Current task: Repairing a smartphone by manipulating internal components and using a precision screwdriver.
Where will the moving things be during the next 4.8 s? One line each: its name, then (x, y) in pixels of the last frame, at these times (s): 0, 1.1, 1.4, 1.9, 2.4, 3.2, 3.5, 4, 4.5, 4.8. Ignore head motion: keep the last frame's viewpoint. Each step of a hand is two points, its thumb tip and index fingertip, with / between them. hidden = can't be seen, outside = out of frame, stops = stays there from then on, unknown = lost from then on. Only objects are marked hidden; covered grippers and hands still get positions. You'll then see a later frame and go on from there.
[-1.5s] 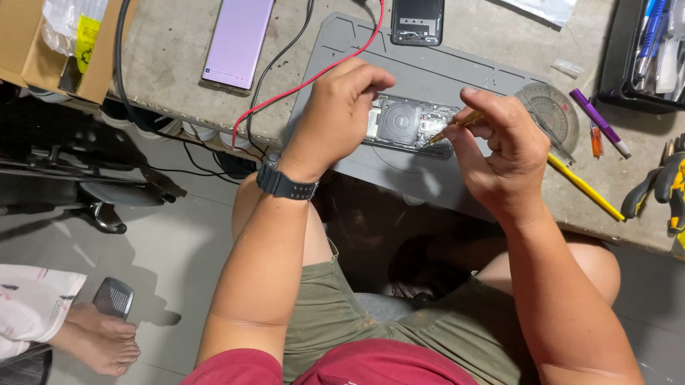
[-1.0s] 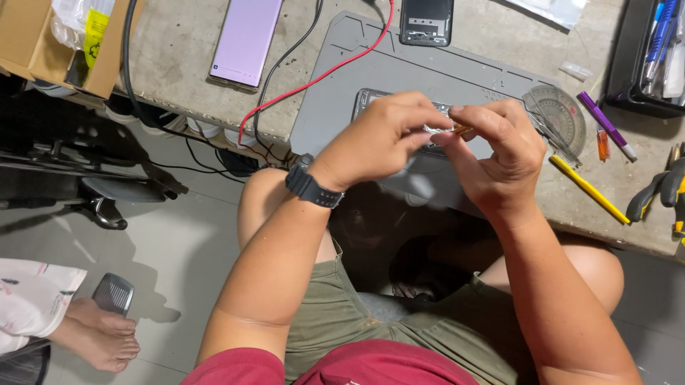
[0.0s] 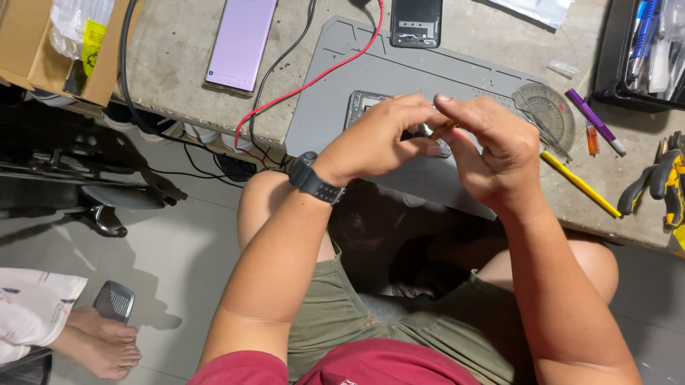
gold precision screwdriver: (447, 126) (445, 126) (446, 126) (448, 126) (450, 125) (570, 88) (572, 88) (529, 100) (544, 96) (551, 98)
left hand: (445, 150)/(447, 140) (433, 146)/(442, 136) (439, 145)/(449, 123) (438, 141)/(435, 131) (419, 135)/(419, 131) (419, 144)/(407, 146) (416, 140)/(405, 146) (406, 114)/(404, 111) (484, 71)/(501, 63) (484, 67)/(494, 62)
right hand: (442, 124)/(435, 102) (448, 120)/(443, 92) (445, 124)/(443, 94) (448, 123)/(441, 92) (454, 126)/(457, 86) (561, 84)/(620, 43) (565, 86)/(621, 46) (526, 99)/(539, 63) (542, 98)/(559, 59) (549, 98)/(570, 57)

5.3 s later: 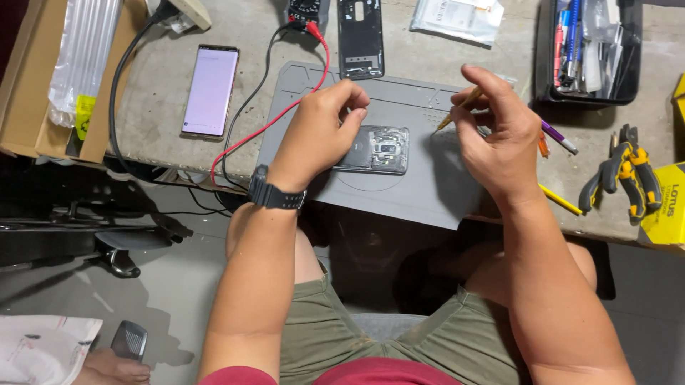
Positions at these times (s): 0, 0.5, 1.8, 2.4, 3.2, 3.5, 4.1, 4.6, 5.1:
gold precision screwdriver: (459, 108) (467, 89) (480, 87) (462, 100) (413, 119) (403, 117) (398, 112) (399, 112) (401, 107)
left hand: (358, 111)/(362, 110) (357, 120)/(359, 118) (436, 105)/(428, 106) (394, 87)/(395, 89) (378, 170)/(382, 120) (400, 139)/(408, 129) (400, 136)/(409, 118) (398, 137)/(393, 128) (399, 131)/(402, 123)
right hand: (463, 109)/(465, 72) (468, 89)/(484, 58) (482, 88)/(501, 56) (464, 102)/(470, 65) (411, 117)/(425, 80) (396, 116)/(393, 93) (394, 107)/(386, 82) (390, 111)/(380, 84) (393, 107)/(388, 74)

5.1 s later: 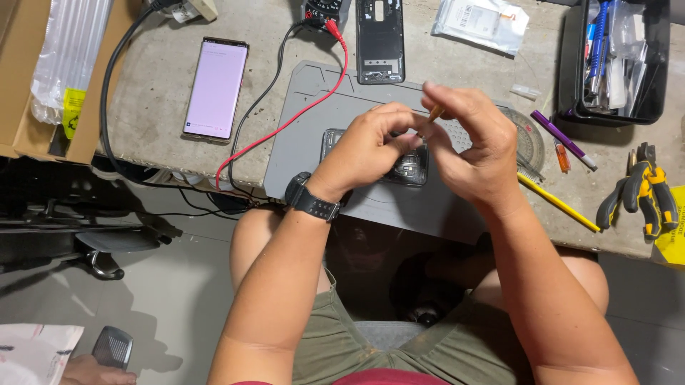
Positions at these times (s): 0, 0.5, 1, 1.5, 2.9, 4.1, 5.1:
gold precision screwdriver: (431, 118) (433, 120) (435, 120) (442, 119) (487, 124) (423, 146) (406, 150)
left hand: (423, 141)/(428, 133) (426, 145)/(426, 136) (425, 144)/(424, 129) (407, 130)/(426, 119) (406, 113)/(410, 111) (387, 156)/(406, 148) (410, 171)/(396, 157)
right hand: (423, 118)/(426, 85) (428, 120)/(430, 85) (425, 123)/(430, 88) (439, 119)/(463, 74) (484, 127)/(497, 86) (411, 154)/(427, 121) (403, 151)/(396, 126)

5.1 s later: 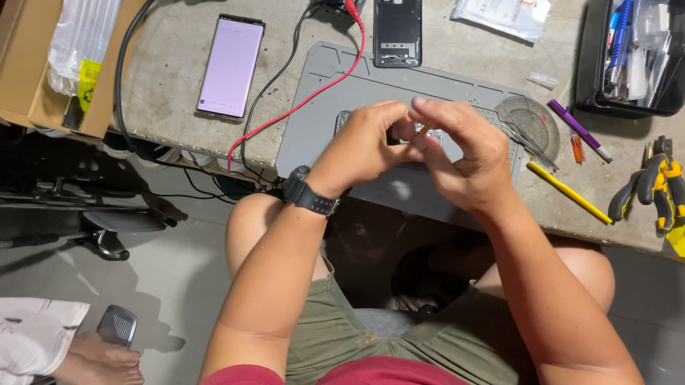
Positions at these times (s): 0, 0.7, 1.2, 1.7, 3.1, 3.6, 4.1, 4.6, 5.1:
gold precision screwdriver: (422, 132) (432, 125) (430, 125) (432, 130) (441, 124) (435, 128) (438, 126) (471, 115) (501, 120)
left hand: (424, 154)/(411, 140) (422, 155)/(420, 137) (402, 132)/(415, 122) (398, 113)/(412, 104) (403, 117)/(419, 116) (404, 122)/(419, 122) (404, 126)/(420, 126) (400, 133)/(412, 135) (401, 147)/(387, 155)
right hand: (419, 132)/(415, 104) (426, 125)/(429, 98) (422, 126)/(431, 93) (428, 127)/(442, 92) (437, 126)/(458, 83) (433, 131)/(445, 90) (438, 127)/(455, 83) (463, 120)/(497, 68) (494, 129)/(504, 77)

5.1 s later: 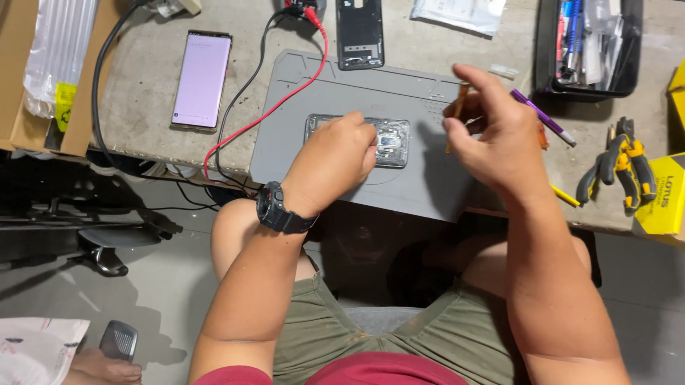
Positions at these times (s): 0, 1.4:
left hand: (370, 146)/(358, 154) (352, 143)/(356, 150)

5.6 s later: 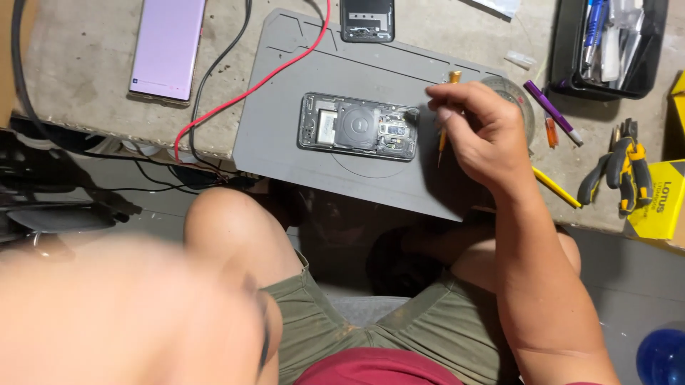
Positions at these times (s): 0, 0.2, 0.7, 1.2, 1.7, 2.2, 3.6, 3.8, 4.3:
gold precision screwdriver: (446, 118) (472, 92) (486, 77) (462, 96) (443, 107) (430, 107) (439, 103) (440, 102) (429, 96)
left hand: (208, 61)/(251, 127) (381, 20)/(392, 15) (372, 99)/(390, 91) (373, 101)/(390, 95) (386, 107)/(404, 99) (434, 132)/(406, 124) (429, 132)/(422, 115) (428, 129)/(430, 124) (432, 124)/(426, 119)
right hand: (438, 110)/(424, 95) (466, 89)/(534, 29) (487, 73)/(526, 38) (455, 95)/(484, 56) (422, 105)/(445, 82) (422, 101)/(420, 72) (439, 99)/(443, 66) (438, 99)/(445, 68) (451, 109)/(484, 42)

